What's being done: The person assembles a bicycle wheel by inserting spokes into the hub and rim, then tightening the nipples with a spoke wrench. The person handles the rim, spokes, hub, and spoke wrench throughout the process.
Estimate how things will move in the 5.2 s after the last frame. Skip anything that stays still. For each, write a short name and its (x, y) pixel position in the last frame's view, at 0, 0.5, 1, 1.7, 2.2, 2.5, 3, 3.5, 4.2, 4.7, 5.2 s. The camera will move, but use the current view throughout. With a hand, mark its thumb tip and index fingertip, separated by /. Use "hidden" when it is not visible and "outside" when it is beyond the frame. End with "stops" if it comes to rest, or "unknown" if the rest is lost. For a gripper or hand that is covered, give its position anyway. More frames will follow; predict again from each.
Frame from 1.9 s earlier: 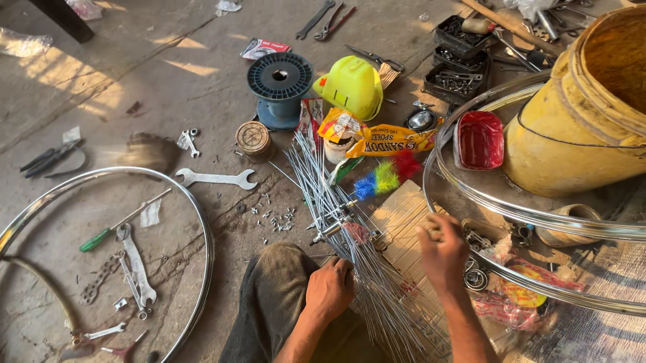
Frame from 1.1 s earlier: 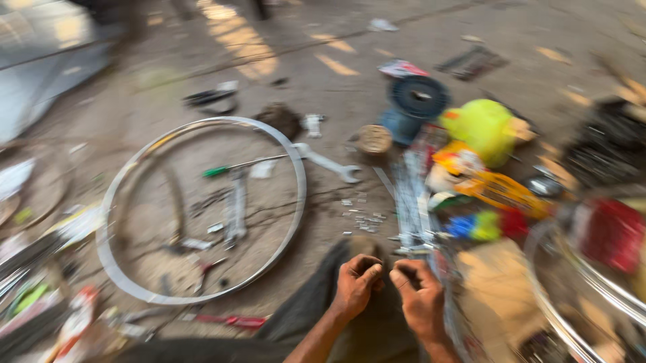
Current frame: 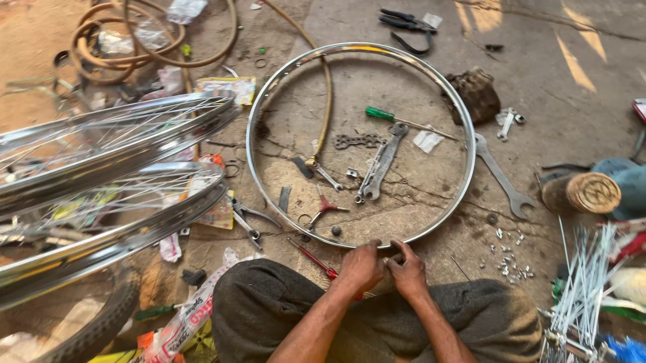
chrome bicycle rim: (360, 145) (355, 145) (348, 142) (343, 141) (341, 140) (344, 143) (357, 148) (488, 130) outside outside (637, 220)
left hand: (380, 260)/(377, 242) (380, 259)/(375, 239) (372, 267)/(371, 248) (371, 269)/(367, 254) (369, 255)/(361, 251) (363, 253)/(347, 250) (347, 231)/(350, 241) (399, 220)/(405, 223) (551, 301)/(547, 302) (534, 314)/(530, 313) outside
right hand: (385, 256)/(393, 235) (383, 254)/(403, 229) (378, 254)/(399, 230) (375, 261)/(392, 235) (390, 243)/(405, 237) (401, 227)/(403, 231) (430, 212)/(433, 213) (537, 260)/(553, 270) outside outside outside

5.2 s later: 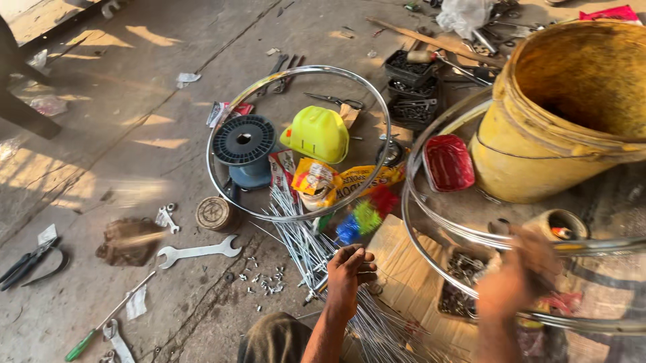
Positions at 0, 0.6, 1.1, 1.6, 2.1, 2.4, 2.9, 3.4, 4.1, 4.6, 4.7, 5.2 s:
chrome bicycle rim: (535, 166) (512, 149) (358, 187) (149, 237) outside outside outside outside (34, 352) (38, 356) (42, 360) (76, 288)
left hand: (359, 249)/(363, 248) (380, 261)/(381, 261) (317, 259)/(322, 258) (173, 362)/(210, 326) outside outside outside outside outside outside outside outside
right hand: (502, 244)/(507, 237) (562, 160)/(549, 170) unknown

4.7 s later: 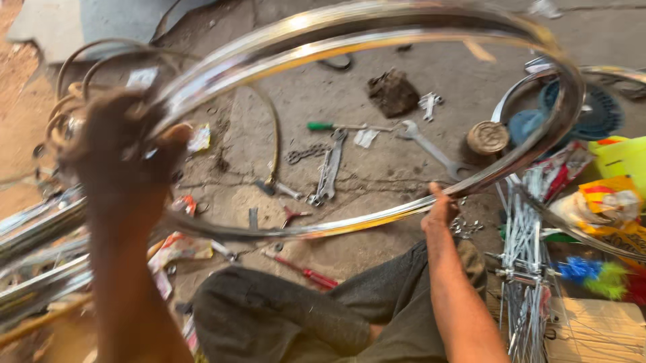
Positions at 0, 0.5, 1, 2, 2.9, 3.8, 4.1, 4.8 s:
chrome bicycle rim: (358, 119) (379, 94) (333, 107) (309, 163) (303, 166) stops
wheel hub with spokes: (525, 276) (525, 276) (525, 276) (525, 276) (525, 276) (564, 295) (617, 299) (623, 300)
left hand: (163, 135)/(145, 137) (221, 192)/(226, 197) (234, 195)/(243, 204) (324, 234)/(321, 233) (498, 289)/(498, 280) (500, 306)/(495, 284) (519, 322)/(516, 278) (598, 345)/(589, 266)
right hand: (434, 171)/(439, 176) (447, 178)/(443, 179) (425, 200)/(432, 194) (397, 199)/(403, 198) (529, 322)/(553, 300) outside/(614, 337) outside outside

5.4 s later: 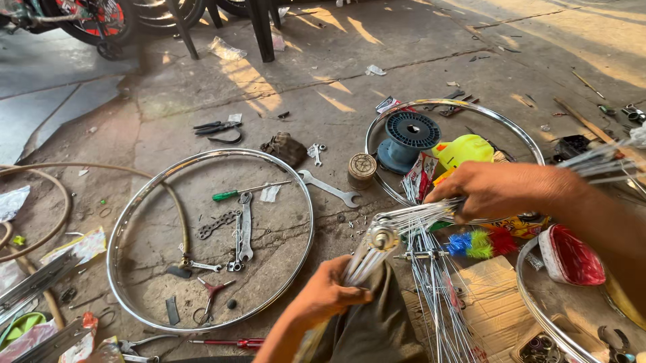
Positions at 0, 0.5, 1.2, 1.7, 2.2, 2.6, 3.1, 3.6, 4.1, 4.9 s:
wheel hub with spokes: (382, 238) (278, 252) (247, 254) (232, 243) (233, 242) (238, 242) (235, 250) (223, 249) stops
left hand: (370, 297)/(367, 275) (248, 288)/(239, 287) (223, 299)/(216, 299) (210, 293)/(215, 290) (213, 292)/(218, 286) (215, 294)/(218, 286) (199, 291)/(201, 282) (199, 273)/(197, 260) (214, 283)/(220, 282) (207, 282)/(210, 282)
right hand: (456, 224)/(422, 205) (321, 242)/(314, 235) (284, 248)/(284, 244) (249, 237)/(246, 227) (238, 234)/(237, 230) (245, 234)/(245, 230) (286, 277)/(284, 277) (262, 293)/(260, 293) (256, 294)/(254, 296) (248, 298)/(253, 304)

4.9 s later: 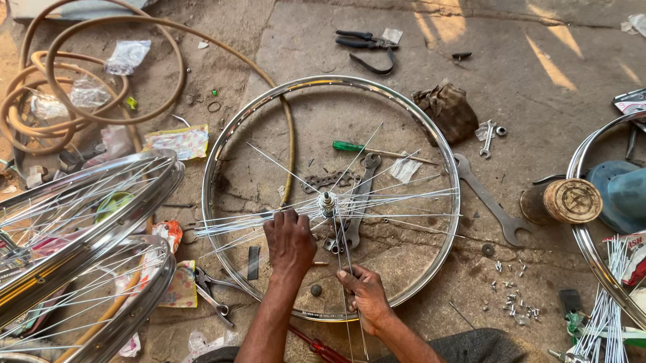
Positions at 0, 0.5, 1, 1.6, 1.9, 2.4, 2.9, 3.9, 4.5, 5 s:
chrome bicycle rim: (331, 199) (331, 199) (331, 199) (331, 199) (331, 199) (331, 196) (325, 211) (318, 211) stops
left hand: (300, 229)/(302, 230) (327, 239)/(332, 240) (325, 239)/(327, 235) (334, 242)/(338, 245) (325, 283)/(332, 278) (329, 323)/(327, 317) (337, 310)/(337, 304) (382, 343)/(373, 353) stops
right hand: (339, 274)/(340, 280) (354, 264)/(349, 273) (345, 276)/(348, 271) (345, 304)/(346, 305) (345, 296)/(348, 299) (345, 285)/(347, 281) (355, 302)/(358, 300) (365, 314)/(370, 310) (368, 300)/(369, 297) (379, 292)/(378, 290)

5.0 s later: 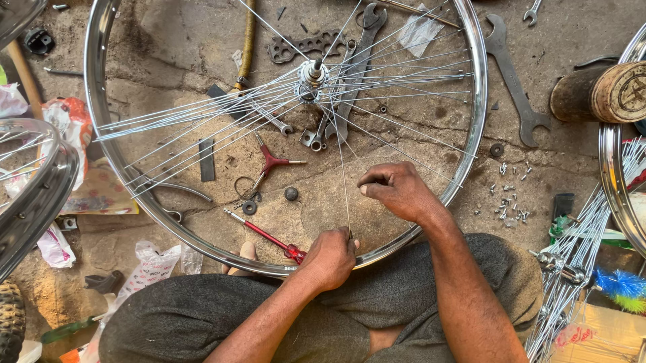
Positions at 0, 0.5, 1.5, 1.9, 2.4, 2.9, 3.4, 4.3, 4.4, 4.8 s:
chrome bicycle rim: (285, 89) (286, 87) (278, 57) (267, 39) (264, 43) (255, 35) stops
wheel hub with spokes: (313, 78) (312, 77) (304, 54) (288, 27) (285, 30) (285, 26) (276, 27) (266, 35) stops
bunch of small metal spoke nipples: (509, 198) (509, 198) (509, 198) (509, 198) (509, 198) (509, 198) (509, 198) (470, 180) (474, 186) (476, 190)
left hand: (358, 240)/(348, 249) (357, 238)/(347, 248) (342, 202)/(331, 208) (329, 176)/(320, 188) (324, 181)/(320, 193) (325, 175)/(317, 184) (318, 178)/(310, 186) (322, 186)/(314, 194) stops
right hand: (362, 190)/(361, 187) (367, 193)/(366, 191) (373, 168)/(375, 165) (362, 138)/(362, 139) (365, 157)/(362, 140) (511, 183)/(524, 166) (472, 203)/(485, 194) (452, 181)/(459, 178) (458, 179)/(466, 181) (482, 194)/(497, 176)

